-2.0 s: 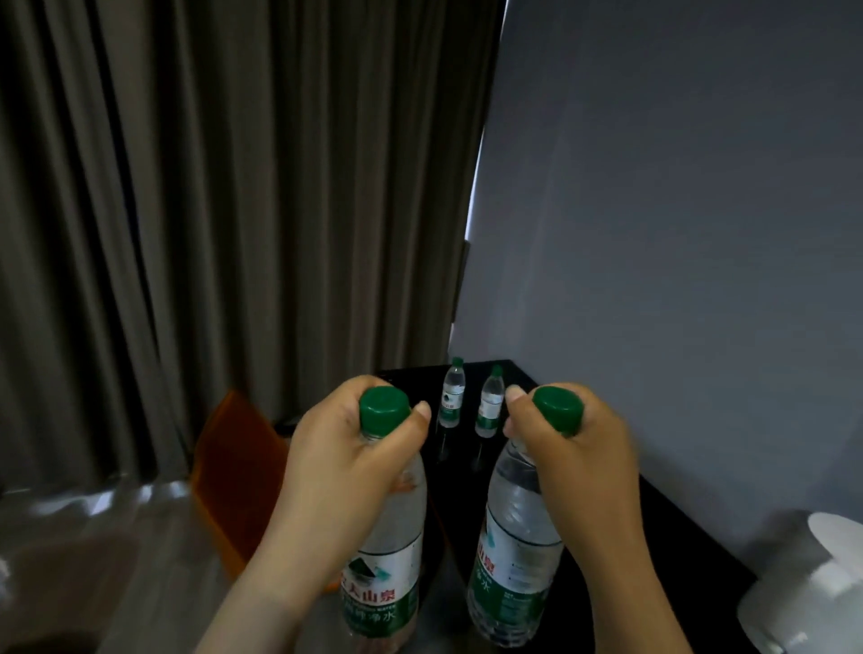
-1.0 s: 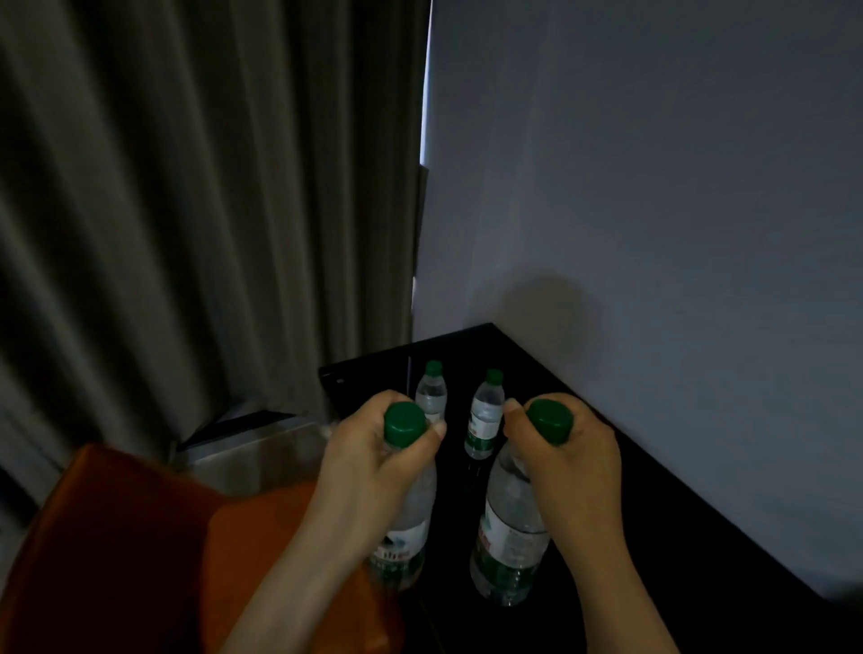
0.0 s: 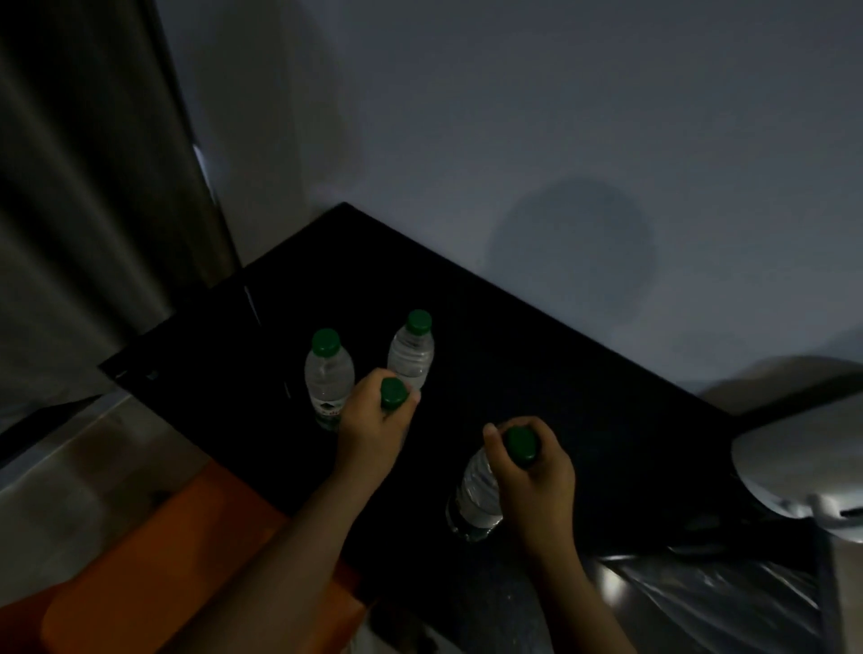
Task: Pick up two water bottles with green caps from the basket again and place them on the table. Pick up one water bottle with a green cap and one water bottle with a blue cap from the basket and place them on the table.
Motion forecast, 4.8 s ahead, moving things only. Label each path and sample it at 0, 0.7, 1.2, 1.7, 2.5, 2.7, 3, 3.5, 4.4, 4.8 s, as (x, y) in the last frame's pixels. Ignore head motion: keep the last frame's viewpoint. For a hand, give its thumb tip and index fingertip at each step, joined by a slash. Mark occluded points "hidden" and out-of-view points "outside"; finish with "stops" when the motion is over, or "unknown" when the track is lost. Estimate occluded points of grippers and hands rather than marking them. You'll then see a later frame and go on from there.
green-capped water bottle: (483, 490) (461, 447) (453, 420) (476, 410) (476, 410) (476, 410) (476, 410) hidden hidden hidden
left hand: (413, 393)/(401, 397) (418, 378)/(409, 380) (417, 378)/(406, 379) (417, 379)/(406, 383) (539, 464)/(542, 435) (661, 521)/(663, 479) outside unknown
right hand: (485, 428)/(492, 443) (470, 396)/(476, 407) (463, 373)/(469, 381) (489, 437)/(506, 401) (603, 548)/(616, 524) (729, 619)/(746, 579) outside unknown

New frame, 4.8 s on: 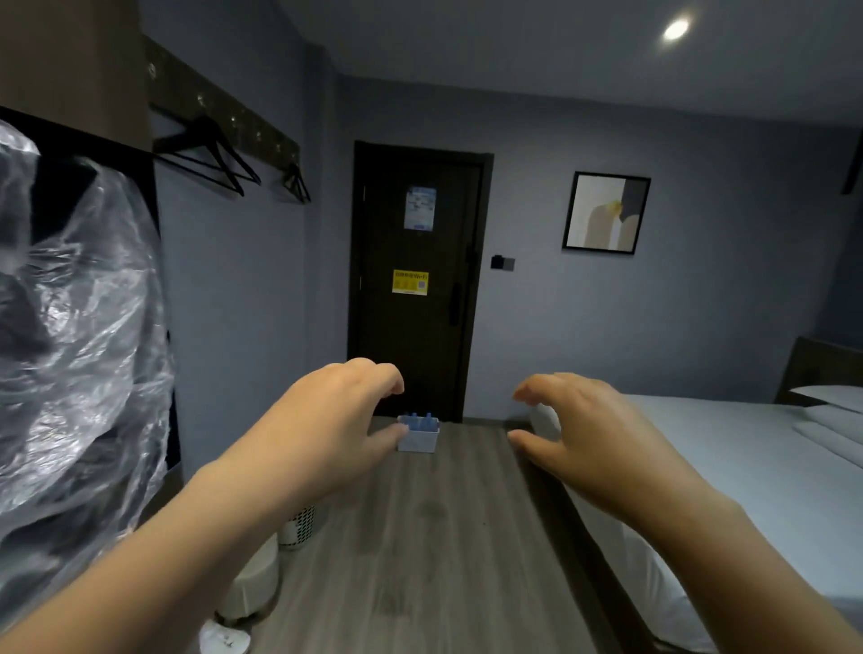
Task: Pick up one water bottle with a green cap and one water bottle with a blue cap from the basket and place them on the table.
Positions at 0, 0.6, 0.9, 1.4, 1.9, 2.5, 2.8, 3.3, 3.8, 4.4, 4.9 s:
left hand: (414, 411)/(415, 372) (421, 327)/(422, 313) (433, 323)/(434, 312) (444, 302)/(443, 294) (428, 292)/(428, 285) (421, 291)/(422, 286) (420, 293)/(420, 289) (411, 311)/(412, 310) (407, 344)/(406, 344) (408, 385)/(407, 383) (408, 411)/(406, 408)
right hand: (502, 425)/(501, 381) (461, 335)/(462, 319) (465, 329)/(466, 318) (467, 308)/(467, 299) (448, 296)/(448, 290) (436, 298)/(436, 293) (435, 301)/(435, 297) (427, 318)/(428, 317) (425, 345)/(426, 344) (427, 385)/(428, 384) (427, 410)/(429, 407)

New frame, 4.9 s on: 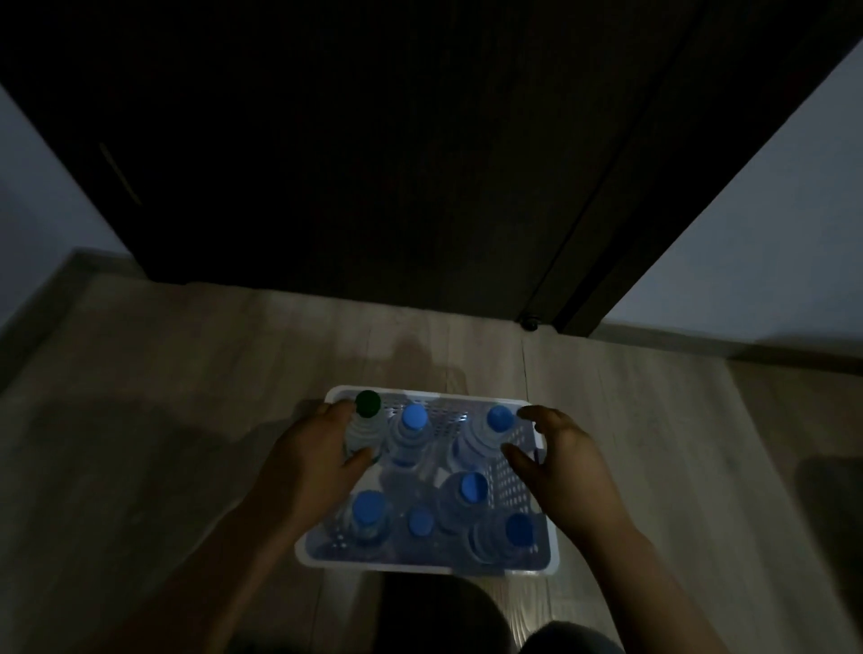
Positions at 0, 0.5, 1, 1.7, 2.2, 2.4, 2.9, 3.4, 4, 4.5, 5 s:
green-capped water bottle: (364, 426) (364, 426) (368, 429) (365, 428) (376, 414) (381, 352) hidden hidden hidden hidden hidden
blue-capped water bottle: (484, 433) (484, 433) (479, 436) (469, 415) (487, 385) (528, 298) hidden hidden hidden hidden hidden
left hand: (371, 447)/(362, 404) (371, 430)/(356, 393) (380, 415)/(375, 396) (378, 395)/(374, 387) (390, 354)/(390, 350) (404, 240)/(405, 245) unknown
right hand: (504, 444)/(513, 408) (486, 433)/(497, 405) (482, 430)/(488, 408) (482, 392)/(484, 373) (513, 335)/(513, 311) (578, 190)/(587, 165) unknown

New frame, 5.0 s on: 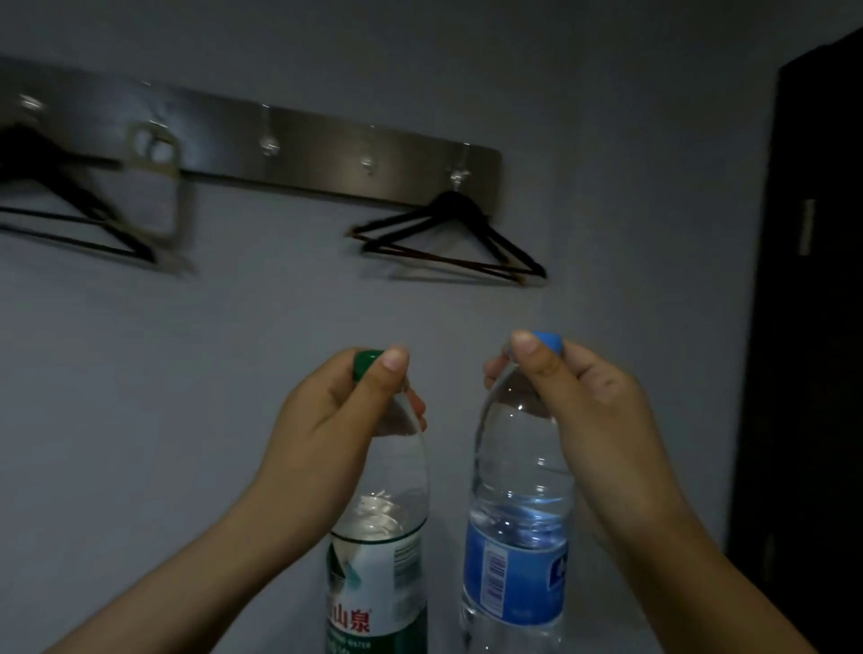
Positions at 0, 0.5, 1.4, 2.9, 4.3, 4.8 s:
green-capped water bottle: (378, 519) outside hidden hidden hidden hidden
blue-capped water bottle: (520, 499) outside outside hidden hidden hidden
left hand: (397, 356)/(419, 397) outside unknown
right hand: (531, 340)/(496, 353) outside outside unknown

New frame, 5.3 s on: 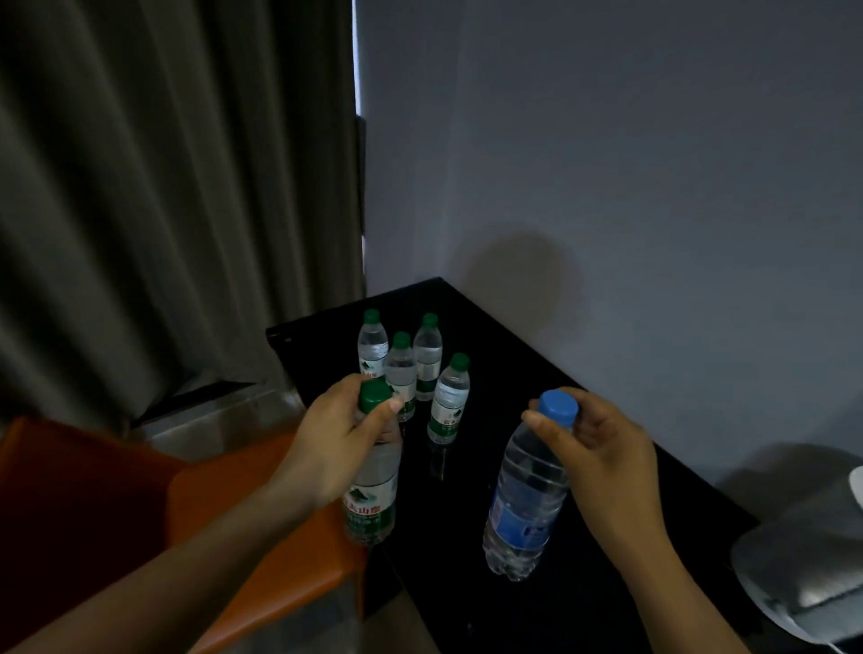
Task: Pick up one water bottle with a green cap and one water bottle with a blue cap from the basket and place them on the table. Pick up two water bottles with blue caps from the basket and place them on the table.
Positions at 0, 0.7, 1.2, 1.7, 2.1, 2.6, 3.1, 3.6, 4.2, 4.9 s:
green-capped water bottle: (374, 472) (378, 436) (377, 423) (389, 420) (391, 420) (396, 417) (390, 417) (383, 417) (383, 417) hidden
blue-capped water bottle: (529, 488) (489, 430) (460, 427) (433, 427) (418, 418) (421, 418) (421, 418) (421, 418) (421, 418) hidden
left hand: (395, 395)/(391, 400) (395, 371)/(388, 370) (390, 358)/(382, 361) (391, 359)/(382, 360) (390, 361)/(381, 360) (388, 360)/(381, 359) (392, 384)/(394, 350) (432, 464)/(449, 444) outside unknown
right hand: (532, 417)/(536, 398) (483, 387)/(491, 375) (453, 393)/(460, 374) (424, 393)/(432, 381) (411, 386)/(420, 373) (426, 402)/(440, 377) (442, 453)/(456, 439) (482, 524)/(504, 510) outside unknown

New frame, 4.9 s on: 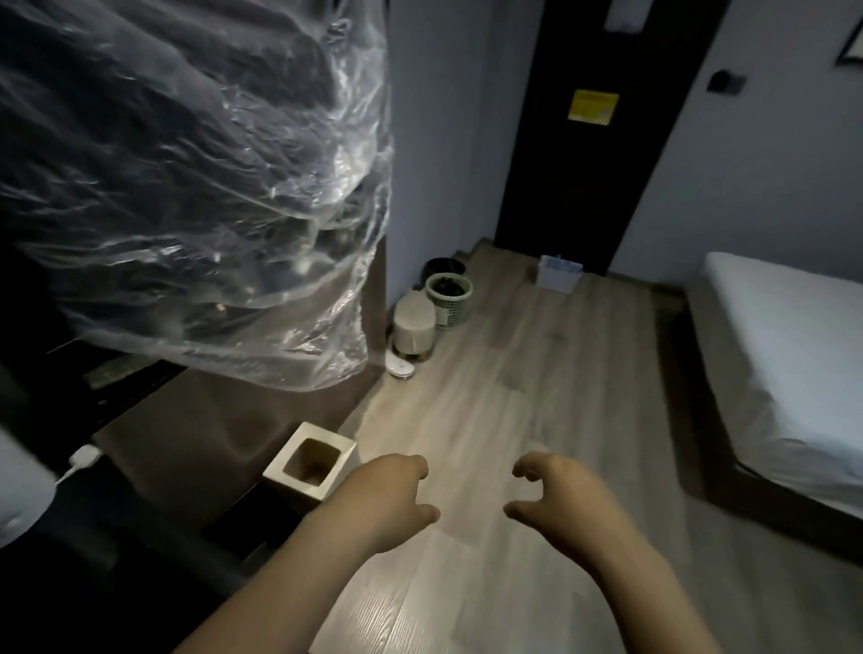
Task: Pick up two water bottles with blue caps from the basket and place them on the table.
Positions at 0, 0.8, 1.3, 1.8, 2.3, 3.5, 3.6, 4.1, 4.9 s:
left hand: (445, 499)/(432, 460) (523, 318)/(517, 307) (561, 256)/(551, 252) (557, 205)/(552, 204) (582, 186)/(577, 185) (578, 167)/(574, 168) (579, 167)/(575, 168) (580, 169)/(578, 170) (572, 188)/(570, 190)
right hand: (504, 506)/(509, 468) (565, 329)/(576, 315) (594, 260)/(601, 251) (581, 210)/(587, 207) (602, 191)/(607, 190) (595, 175)/(598, 176) (597, 174)/(600, 175) (599, 175)/(601, 175) (590, 189)/(592, 191)

